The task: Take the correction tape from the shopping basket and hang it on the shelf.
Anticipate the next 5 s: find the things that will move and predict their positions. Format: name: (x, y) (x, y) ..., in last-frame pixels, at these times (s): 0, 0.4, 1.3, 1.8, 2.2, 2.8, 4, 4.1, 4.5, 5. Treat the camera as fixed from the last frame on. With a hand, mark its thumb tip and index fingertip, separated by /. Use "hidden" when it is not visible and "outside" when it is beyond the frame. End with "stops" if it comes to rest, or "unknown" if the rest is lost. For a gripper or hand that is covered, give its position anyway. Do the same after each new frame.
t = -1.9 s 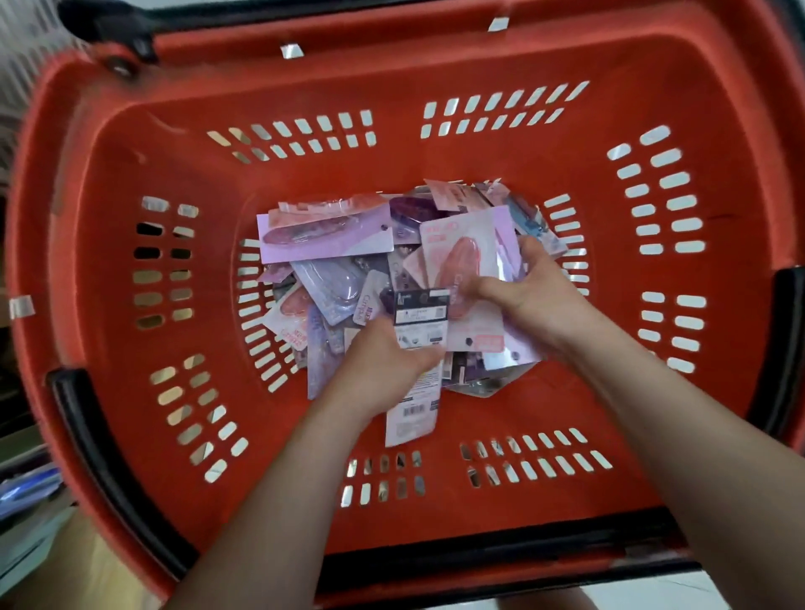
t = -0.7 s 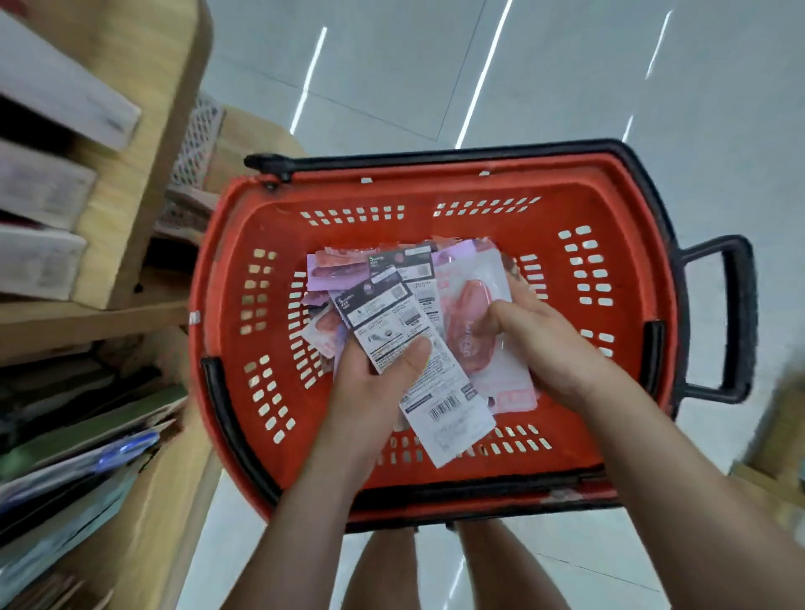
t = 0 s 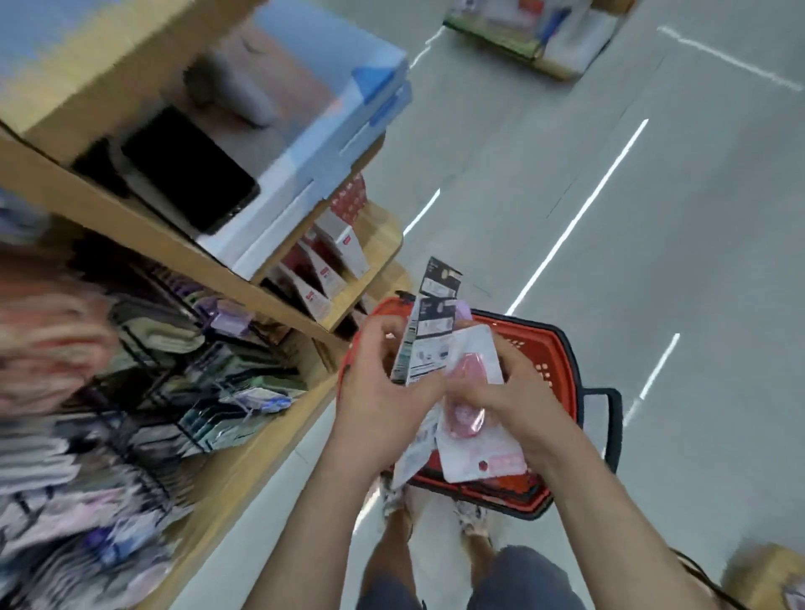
blue pen-style correction tape pack: (424, 384) (393, 453) outside hidden hidden hidden hidden hidden hidden hidden
pink pen-style correction tape pack: (462, 312) (437, 316) outside hidden hidden hidden hidden hidden hidden hidden
pink Campus correction tape pack: (474, 402) (493, 446) hidden hidden hidden hidden hidden hidden hidden hidden
left hand: (450, 373)/(421, 338) (417, 414)/(356, 343) unknown
right hand: (445, 392)/(444, 328) (431, 421)/(426, 307) unknown

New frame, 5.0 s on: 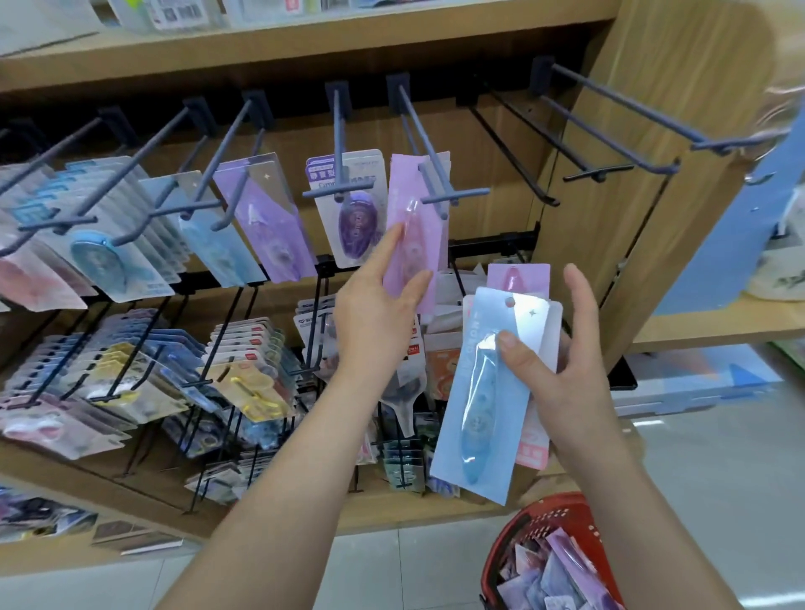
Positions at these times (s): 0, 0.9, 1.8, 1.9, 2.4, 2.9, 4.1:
blue pen-style correction tape pack: (488, 392) (404, 382) (323, 391) (334, 410) (367, 417) (366, 406) (359, 375)
pink pen-style correction tape pack: (518, 287) (487, 327) (460, 396) (461, 390) (462, 305) (447, 293) (426, 216)
pink Campus correction tape pack: (538, 415) (455, 371) (371, 386) (381, 411) (416, 406) (416, 395) (402, 342)
pink Campus correction tape pack: hidden hidden (391, 392) (403, 397) (447, 419) (443, 414) (422, 334)
left hand: (425, 269)/(395, 219) (442, 383)/(425, 353) (363, 418)/(350, 345) (368, 439)/(367, 365) (418, 434)/(399, 385) (411, 417)/(388, 366) (402, 348)/(361, 319)
right hand: (502, 335)/(560, 264) (459, 340)/(507, 271) (449, 407)/(430, 323) (455, 402)/(422, 325) (461, 254)/(462, 246) (440, 219)/(433, 215) (388, 360)/(391, 295)

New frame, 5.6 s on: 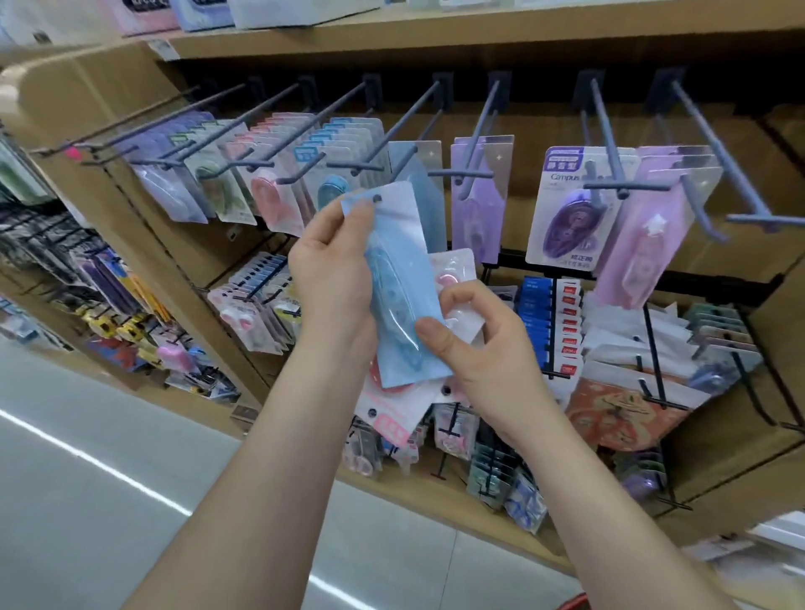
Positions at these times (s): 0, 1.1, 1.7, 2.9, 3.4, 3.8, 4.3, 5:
blue pen-style correction tape pack: (400, 287) (398, 240) (422, 189) stops
pink Campus correction tape pack: (402, 390) (420, 351) (451, 344) (283, 339) (180, 254) (183, 229) (190, 223) (185, 228)
pink Campus correction tape pack: (453, 283) (472, 277) (502, 271) (246, 395) (159, 315) (163, 292) (170, 287) (162, 295)
left hand: (368, 205)/(379, 205) (397, 249)/(372, 220) (451, 307)/(443, 281) (252, 358)/(256, 362) (161, 275)/(181, 287) (165, 250)/(188, 263) (173, 246)/(193, 257) (172, 257)/(193, 273)
right hand: (418, 321)/(432, 321) (441, 305)/(459, 302) (469, 302)/(504, 266) (315, 301)/(320, 295) (202, 201)/(203, 203) (209, 178)/(202, 180) (220, 182)/(209, 178) (212, 179)/(198, 176)

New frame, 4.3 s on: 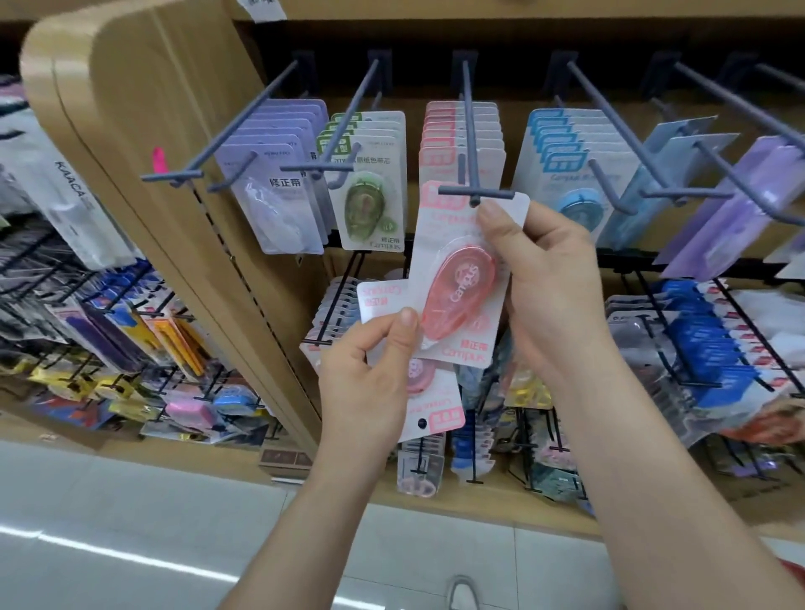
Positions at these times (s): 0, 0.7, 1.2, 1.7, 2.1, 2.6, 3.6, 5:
pink Campus correction tape pack: (463, 277) (466, 286) (449, 275) (450, 219) (462, 212) (462, 212) (462, 212) hidden
pink Campus correction tape pack: (415, 371) (417, 386) (402, 365) (378, 323) (399, 311) (466, 325) (453, 270) (456, 209)
left hand: (412, 309)/(433, 320) (425, 328)/(451, 345) (402, 302)/(422, 316) (379, 296)/(369, 255) (398, 295)/(351, 238) (399, 358)/(424, 315) (443, 196)/(454, 193) (437, 387)/(469, 385)
right hand: (483, 209)/(466, 204) (470, 206)/(465, 203) (467, 217)/(455, 211) (446, 225)/(449, 234) (436, 307)/(427, 301) (498, 265)/(496, 274) (454, 315)/(444, 320) (627, 460)/(617, 454)

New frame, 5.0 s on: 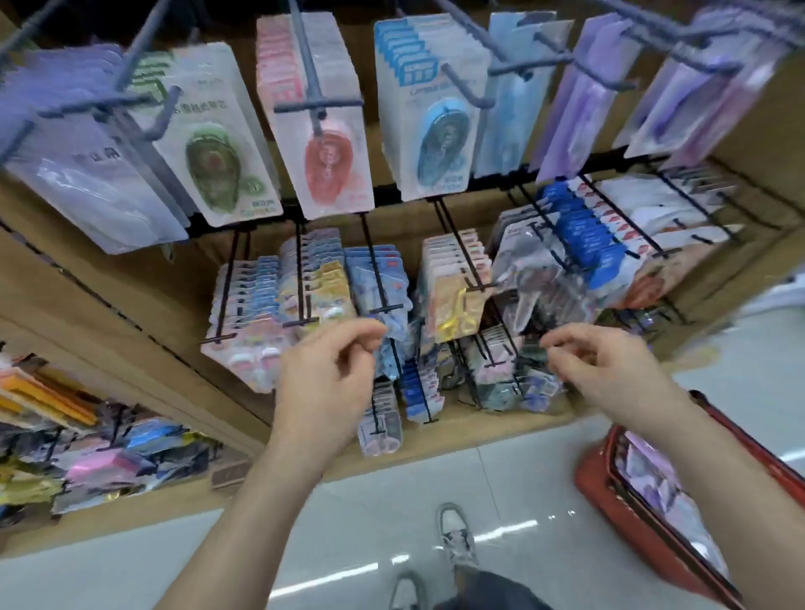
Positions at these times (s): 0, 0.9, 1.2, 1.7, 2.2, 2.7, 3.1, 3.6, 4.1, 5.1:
lavender correction tape pack: hidden (642, 472) (642, 472) (642, 472) (646, 473) (693, 441) (710, 455) (715, 485) (774, 456) outside
lavender correction tape pack: hidden hidden hidden hidden hidden (692, 472) (714, 489) (722, 517) (782, 494) outside
lavender correction tape pack: hidden hidden hidden hidden hidden (699, 492) (719, 517) (739, 535) (801, 480) hidden
narrow white-backed correction tape pack: hidden (689, 527) (689, 527) (689, 527) (675, 522) (705, 503) (722, 532) (728, 549) hidden hidden
left hand: (360, 346)/(391, 333) (748, 512)/(762, 518) (740, 504)/(738, 498) (659, 478)/(644, 467) (653, 482)/(637, 462) (691, 459)/(688, 446) (715, 473)/(705, 460) (719, 496)/(713, 489) (780, 470)/(771, 460) outside/(800, 472)
right hand: (548, 356)/(538, 354) outside outside (705, 532)/(727, 528) (681, 521)/(684, 524) (704, 507)/(702, 487) (723, 493)/(708, 487) (730, 521)/(740, 503) (767, 477)/(787, 461) outside

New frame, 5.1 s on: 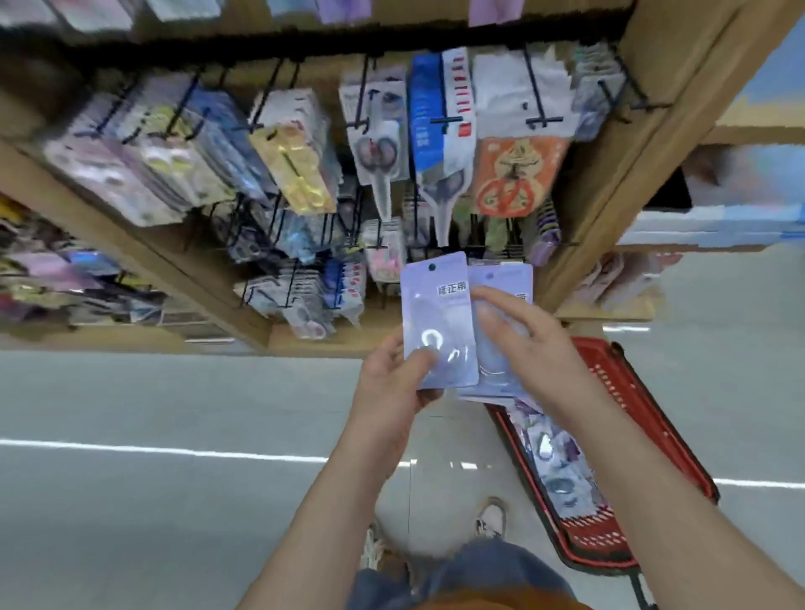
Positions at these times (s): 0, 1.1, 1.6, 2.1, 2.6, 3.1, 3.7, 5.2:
lavender correction tape pack: (440, 321) outside outside outside outside outside outside outside
lavender correction tape pack: (501, 333) outside outside outside outside outside outside outside
left hand: (437, 354)/(443, 326) outside outside outside outside outside outside outside
right hand: (470, 315)/(462, 294) outside outside outside outside outside outside outside

